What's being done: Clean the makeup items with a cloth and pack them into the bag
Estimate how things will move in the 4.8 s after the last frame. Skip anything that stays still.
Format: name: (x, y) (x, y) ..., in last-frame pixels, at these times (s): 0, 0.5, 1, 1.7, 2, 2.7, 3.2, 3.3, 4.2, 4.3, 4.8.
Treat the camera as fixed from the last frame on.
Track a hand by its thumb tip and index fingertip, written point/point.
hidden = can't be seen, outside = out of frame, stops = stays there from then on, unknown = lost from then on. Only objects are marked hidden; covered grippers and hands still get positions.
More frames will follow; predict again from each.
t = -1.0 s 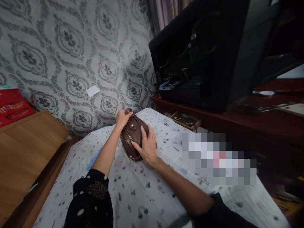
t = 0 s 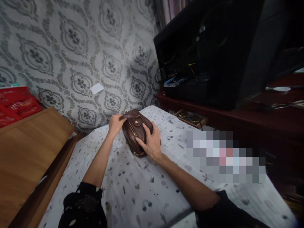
left hand: (125, 118)/(125, 121) (131, 118)/(131, 114) (139, 111)/(138, 116) (131, 120)/(130, 117) (126, 121)/(127, 123) (141, 118)/(140, 119) (145, 126)/(145, 128) (142, 128)/(143, 126) (135, 129)/(137, 122) (140, 128)/(142, 123) (148, 133)/(149, 138)
right hand: (137, 137)/(142, 124) (139, 137)/(144, 123) (142, 134)/(151, 121) (140, 135)/(150, 121) (139, 135)/(149, 121) (146, 133)/(153, 121) (145, 132)/(152, 121) (146, 132)/(152, 122) (144, 134)/(153, 122) (147, 134)/(154, 124) (147, 134)/(153, 125)

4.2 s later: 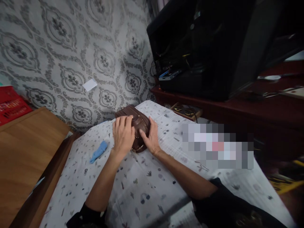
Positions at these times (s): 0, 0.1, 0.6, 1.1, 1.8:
left hand: (130, 125)/(133, 118) (136, 124)/(138, 119) (144, 128)/(145, 133) (148, 131)/(149, 137) (150, 136)/(151, 137)

